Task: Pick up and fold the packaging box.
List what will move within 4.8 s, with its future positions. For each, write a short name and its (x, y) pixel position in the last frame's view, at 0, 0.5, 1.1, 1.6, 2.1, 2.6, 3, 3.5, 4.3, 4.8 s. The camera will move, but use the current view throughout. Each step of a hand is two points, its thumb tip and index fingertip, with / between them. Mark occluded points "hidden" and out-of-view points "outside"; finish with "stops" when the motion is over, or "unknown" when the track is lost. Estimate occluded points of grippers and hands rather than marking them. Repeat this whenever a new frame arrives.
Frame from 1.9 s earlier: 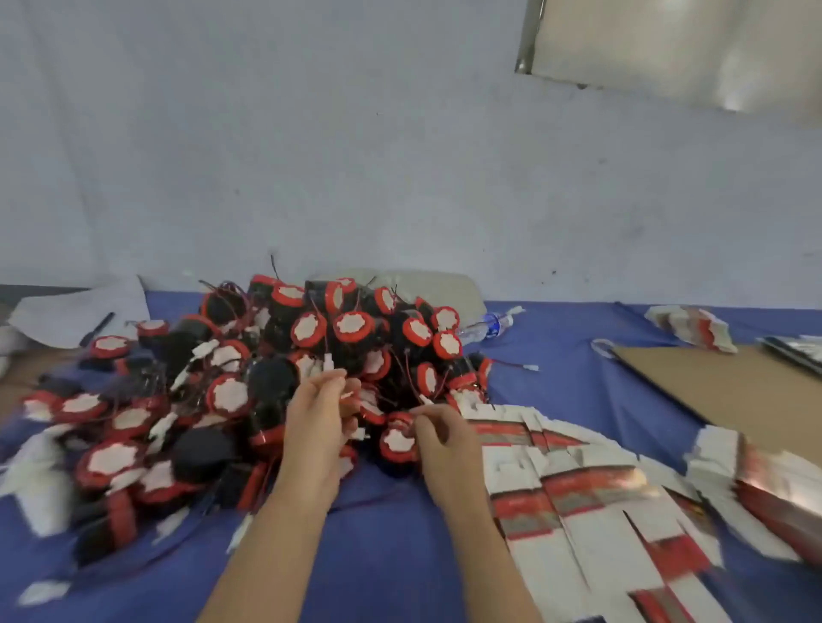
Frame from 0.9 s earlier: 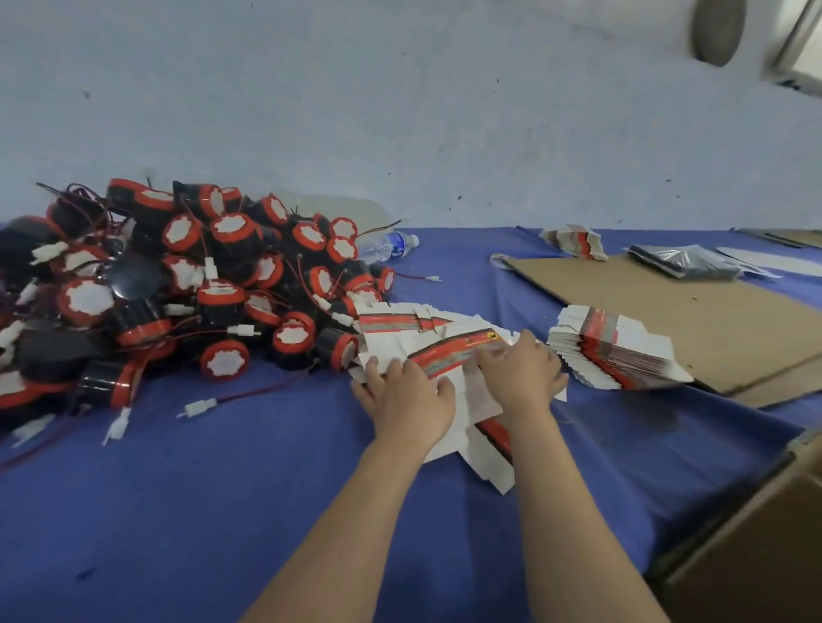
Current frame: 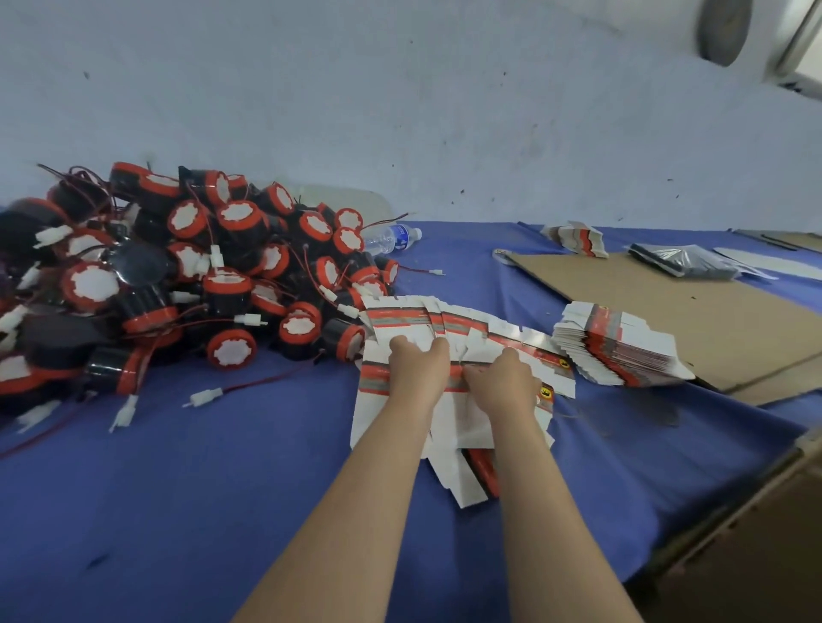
red and white packaging box: (443, 385) (402, 274) (188, 340) (226, 357) (217, 347) (181, 343) (174, 345) (224, 345) (212, 352) (224, 347)
fanned pile of flat box blanks: (462, 385) (485, 388) stops
left hand: (434, 340)/(409, 331) (365, 224)/(361, 244) (180, 310)/(189, 320) (187, 351)/(186, 311) (185, 339)/(162, 299) (145, 338)/(126, 297) (146, 337)/(124, 298) (226, 358)/(174, 294) (195, 349)/(177, 307) (225, 349)/(198, 300)
right hand: (471, 364)/(498, 359) (429, 257)/(437, 233) (232, 310)/(220, 291) (262, 347)/(254, 323) (248, 336)/(244, 306) (260, 316)/(234, 308) (227, 334)/(220, 306) (252, 333)/(240, 320) (230, 338)/(244, 292) (243, 328)/(248, 304)

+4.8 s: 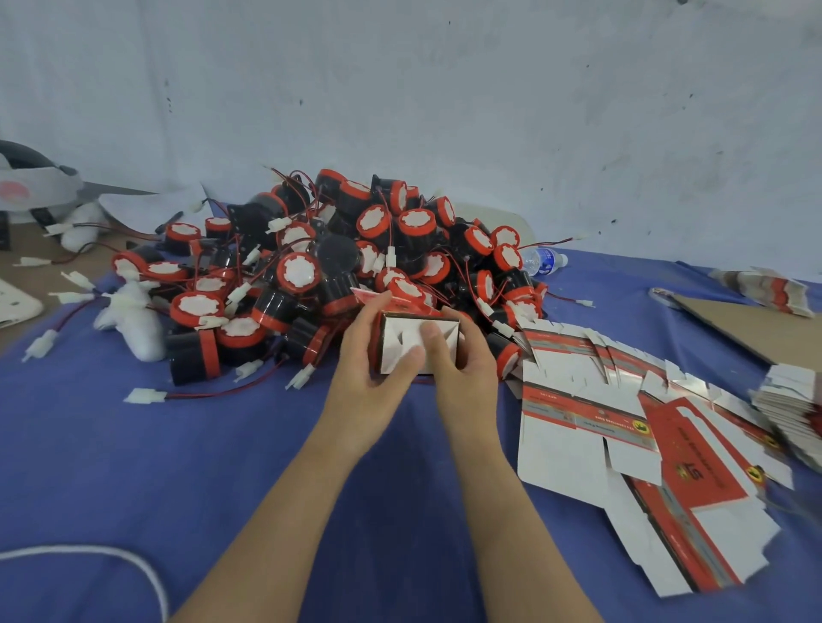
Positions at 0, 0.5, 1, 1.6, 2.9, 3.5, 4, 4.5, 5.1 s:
red and white packaging box: (416, 340) (391, 339) (383, 334) (380, 328) (387, 341) (410, 356) (397, 341) (392, 347) (395, 354)
left hand: (416, 342)/(397, 292) (380, 350)/(364, 290) (345, 306)/(347, 284) (342, 300)/(336, 276) (369, 337)/(383, 326) (372, 355)/(377, 319) (377, 338)/(380, 322) (319, 309)/(337, 362) (363, 314)/(389, 317)
right hand: (429, 325)/(435, 303) (407, 346)/(415, 296) (399, 347)/(409, 296) (428, 308)/(417, 293) (402, 331)/(396, 312) (390, 365)/(429, 334) (443, 330)/(417, 336) (431, 313)/(425, 357) (461, 321)/(434, 327)

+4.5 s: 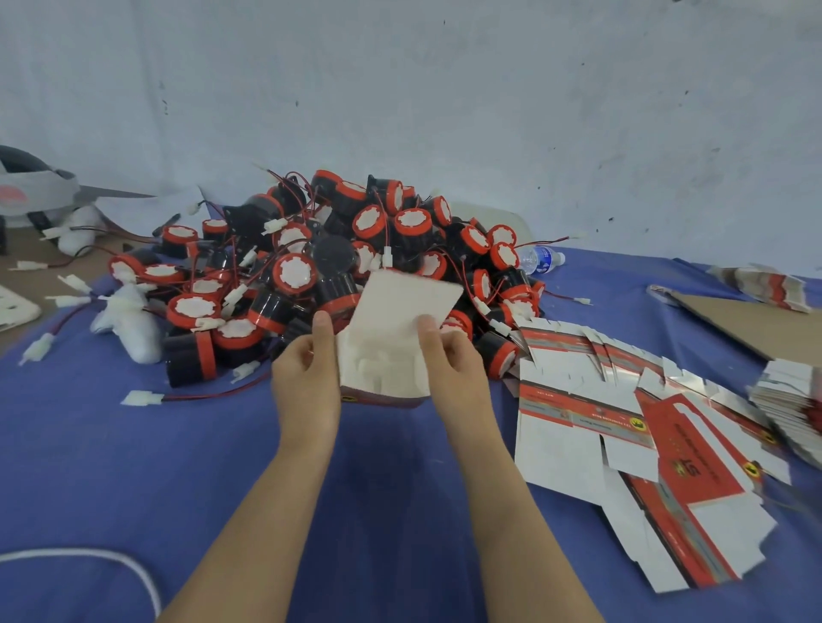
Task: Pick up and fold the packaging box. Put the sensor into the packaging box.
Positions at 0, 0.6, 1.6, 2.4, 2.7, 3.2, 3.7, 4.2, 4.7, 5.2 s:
red and white packaging box: (388, 347) (390, 354) (379, 354) (268, 296) (271, 290) (217, 294) (241, 279) (393, 338) (424, 395) (389, 373)
black and red wired sensor: hidden hidden hidden (329, 332) (329, 332) (297, 335) (336, 276) (429, 304) (519, 284) (392, 370)
black and red wired sensor: hidden hidden hidden (337, 389) (337, 389) (330, 393) (323, 398) (284, 388) stops
left hand: (314, 310)/(332, 363) (357, 314)/(384, 317) (338, 305)/(385, 307) (216, 310)/(258, 303) (212, 307)/(246, 297) (179, 317)/(197, 324) (234, 283)/(228, 304) (383, 384)/(387, 329) (426, 430)/(413, 362) (404, 415)/(408, 369)
right hand: (426, 312)/(420, 356) (457, 320)/(429, 326) (422, 337)/(408, 369) (486, 337)/(479, 347) (380, 355)/(374, 337) (293, 352)/(309, 294) (314, 286)/(346, 249) (409, 327)/(433, 264) (487, 293)/(546, 245) (382, 387)/(393, 333)

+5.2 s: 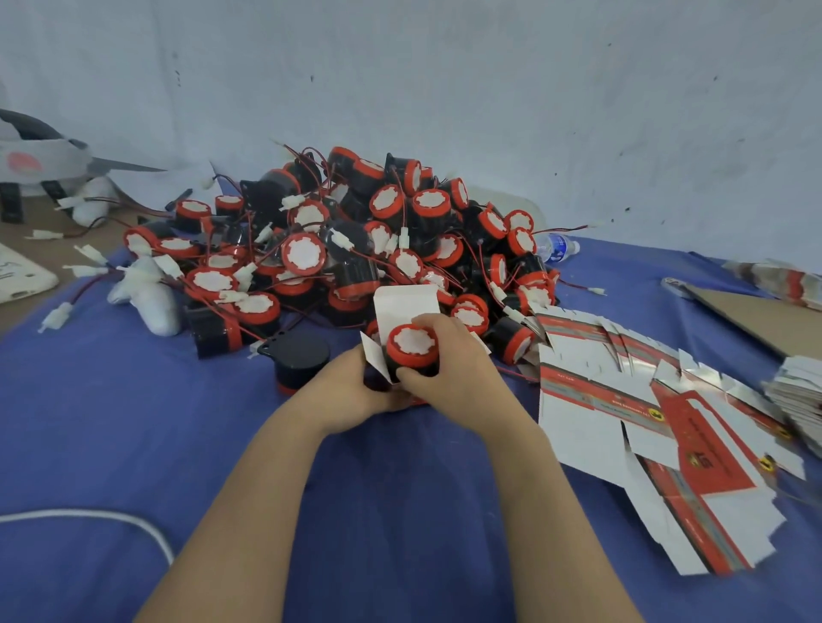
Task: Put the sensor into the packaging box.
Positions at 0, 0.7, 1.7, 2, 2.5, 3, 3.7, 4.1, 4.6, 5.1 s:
red and white packaging box: (406, 353) (413, 356) (420, 354) (421, 355) (428, 351) (414, 361) (413, 359) (415, 363) (426, 361) (415, 359)
black and red wired sensor: (411, 349) (410, 362) (412, 362) (413, 363) (422, 367) (404, 363) (409, 362) (409, 368) (414, 358) (416, 364)
left hand: (421, 395)/(425, 350) (415, 354)/(392, 334) (417, 354)/(391, 332) (417, 355)/(389, 333) (462, 351)/(414, 334) (434, 348)/(393, 345) (422, 352)/(393, 348) (400, 354)/(386, 349) (399, 315)/(418, 310) (392, 350)/(385, 310)
right hand: (399, 366)/(411, 314) (452, 345)/(430, 335) (449, 336)/(491, 294) (471, 312)/(481, 303) (470, 306)/(485, 325) (463, 337)/(461, 342) (424, 337)/(428, 350) (430, 356)/(426, 367) (435, 360)/(434, 365) (430, 338)/(448, 302)

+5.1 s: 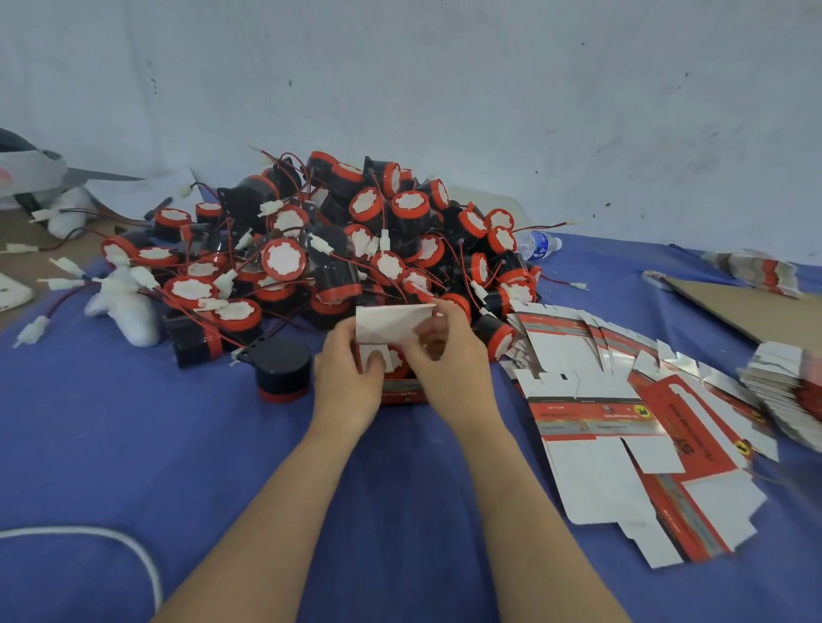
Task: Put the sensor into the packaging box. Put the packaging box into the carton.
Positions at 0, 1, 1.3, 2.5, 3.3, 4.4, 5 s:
red and white packaging box: (397, 360) (407, 371) (408, 370) (599, 311) hidden hidden hidden
red and white packaging box: hidden (585, 444) (585, 444) (585, 444) (585, 444) (363, 300) (372, 317)
left hand: (375, 352)/(366, 312) (390, 344)/(402, 334) (401, 356)/(405, 334) (572, 297)/(551, 242) (791, 388)/(740, 355) (354, 278)/(304, 287) (360, 296)/(317, 298)
right hand: (411, 338)/(428, 302) (420, 356)/(408, 332) (421, 359)/(413, 330) (641, 325)/(649, 285) outside (400, 331)/(418, 323) (422, 321)/(425, 291)

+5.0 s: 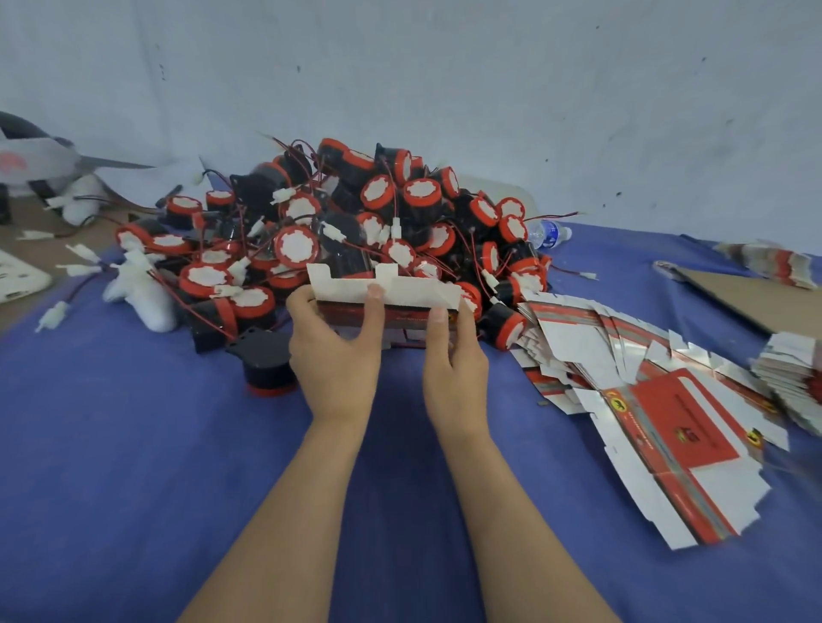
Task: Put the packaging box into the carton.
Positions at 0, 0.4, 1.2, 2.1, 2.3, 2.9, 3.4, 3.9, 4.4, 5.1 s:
red and white packaging box: (388, 303) (427, 311) (420, 335) (431, 337) (436, 335) (440, 320) (417, 324) (418, 312) (430, 306) (432, 337)
left hand: (376, 283)/(333, 285) (386, 297)/(388, 264) (386, 317)/(387, 285) (414, 294)/(429, 275) (417, 335)/(422, 280) (422, 322)/(423, 279) (395, 319)/(389, 290) (372, 293)/(384, 269) (370, 319)/(389, 306) (426, 311)/(412, 312)
right hand: (437, 308)/(439, 279) (455, 301)/(471, 260) (456, 305)/(429, 306) (439, 350)/(445, 309) (444, 343)/(450, 305) (439, 324)/(464, 294) (437, 321)/(442, 298) (439, 309)/(436, 290) (410, 319)/(428, 356) (454, 311)/(444, 317)

